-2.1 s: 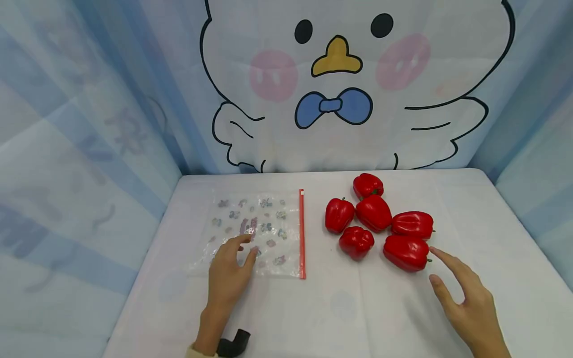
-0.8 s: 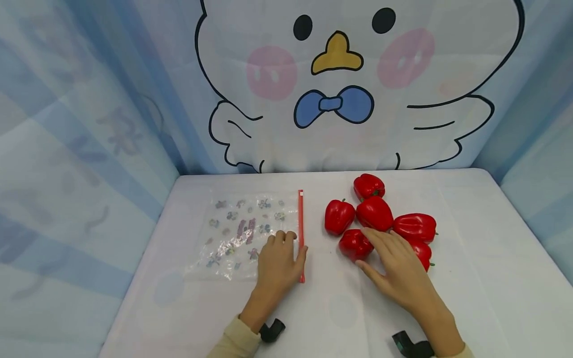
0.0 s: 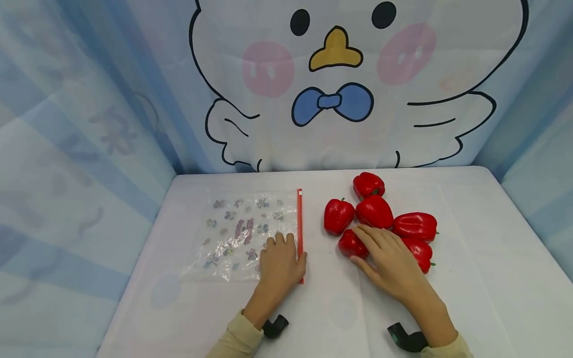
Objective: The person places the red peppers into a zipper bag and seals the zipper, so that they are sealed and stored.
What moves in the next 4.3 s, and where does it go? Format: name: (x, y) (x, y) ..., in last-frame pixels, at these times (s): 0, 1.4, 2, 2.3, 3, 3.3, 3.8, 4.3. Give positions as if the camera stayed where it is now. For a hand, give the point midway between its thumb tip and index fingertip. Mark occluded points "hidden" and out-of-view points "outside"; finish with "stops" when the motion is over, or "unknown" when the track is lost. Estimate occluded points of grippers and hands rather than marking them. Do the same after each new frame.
clear zipper bag with red zip: (246, 235) (243, 231) (246, 230) (246, 231) (246, 229) (248, 229) (252, 230) (257, 229)
red bell pepper: (355, 244) (346, 245) (324, 238) (315, 237) (307, 234) (303, 235) (296, 232) (288, 226)
left hand: (298, 248) (284, 252) (285, 252) (285, 251) (281, 248) (283, 246) (288, 245) (296, 244)
right hand: (354, 246) (350, 244) (334, 235) (324, 234) (320, 232) (315, 232) (303, 228) (297, 223)

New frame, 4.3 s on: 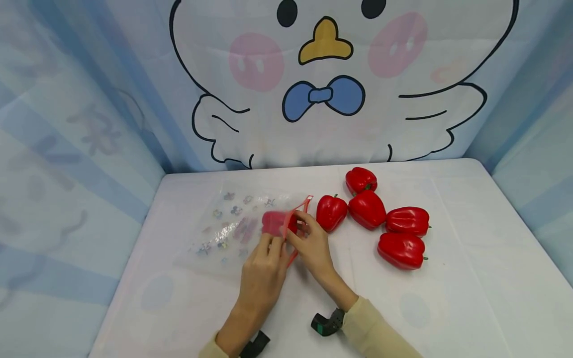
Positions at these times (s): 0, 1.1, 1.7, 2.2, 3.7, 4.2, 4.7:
red bell pepper: (280, 224) (258, 210) (256, 208) (255, 209) (239, 204) stops
right hand: (289, 221) (272, 206) (265, 206) (263, 208) (247, 203) unknown

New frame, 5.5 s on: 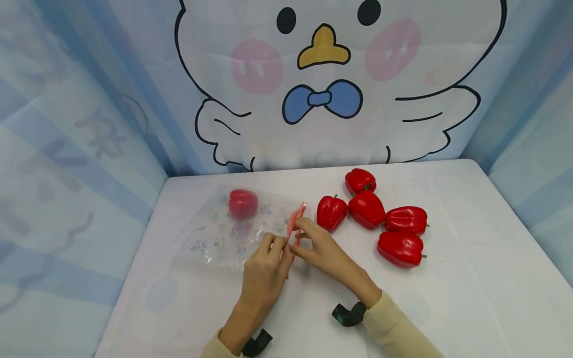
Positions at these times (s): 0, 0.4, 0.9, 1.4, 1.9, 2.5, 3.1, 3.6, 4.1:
red bell pepper: (331, 213) (331, 213) (331, 213) (331, 213) (329, 213) (326, 212) (324, 219) (318, 228) (310, 234)
right hand: (290, 237) (305, 232) (329, 212) (328, 211) (328, 216) (327, 214) (325, 221) (320, 226) (313, 233)

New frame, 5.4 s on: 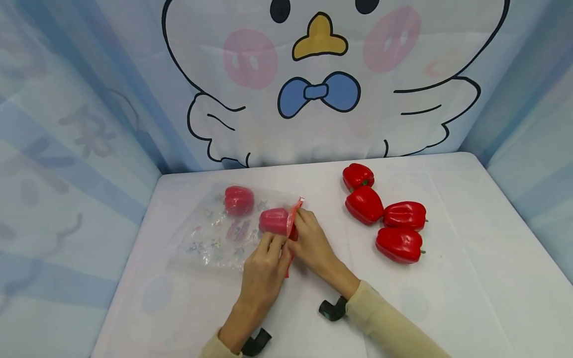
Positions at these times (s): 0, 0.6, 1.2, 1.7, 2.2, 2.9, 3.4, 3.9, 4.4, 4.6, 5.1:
red bell pepper: (277, 222) (270, 214) (263, 209) (259, 212) (253, 215) stops
right hand: (287, 222) (280, 210) (269, 207) (267, 208) unknown

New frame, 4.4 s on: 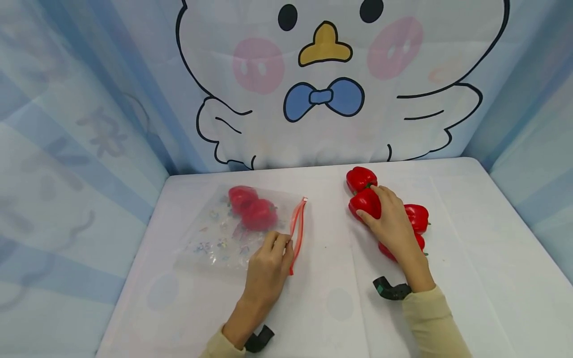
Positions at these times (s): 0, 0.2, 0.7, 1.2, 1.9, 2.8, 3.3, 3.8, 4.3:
red bell pepper: (366, 206) (366, 206) (364, 206) (363, 204) (353, 206) (325, 219) (304, 230) (289, 230) (278, 231)
right hand: (367, 201) (365, 203) (364, 204) (363, 203) (358, 199) (334, 211) (312, 221) (298, 223) (288, 225)

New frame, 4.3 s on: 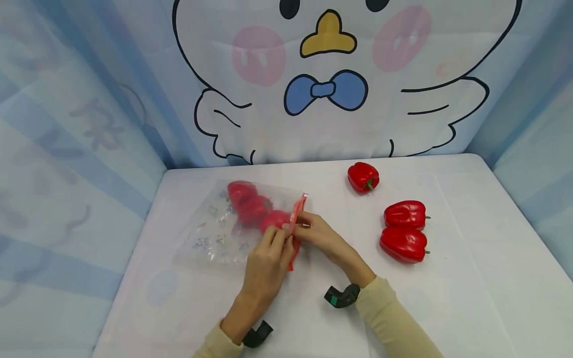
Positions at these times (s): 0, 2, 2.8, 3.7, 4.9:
red bell pepper: (278, 228) (248, 231) stops
right hand: (288, 222) (253, 219) (245, 218) (261, 216) (291, 221)

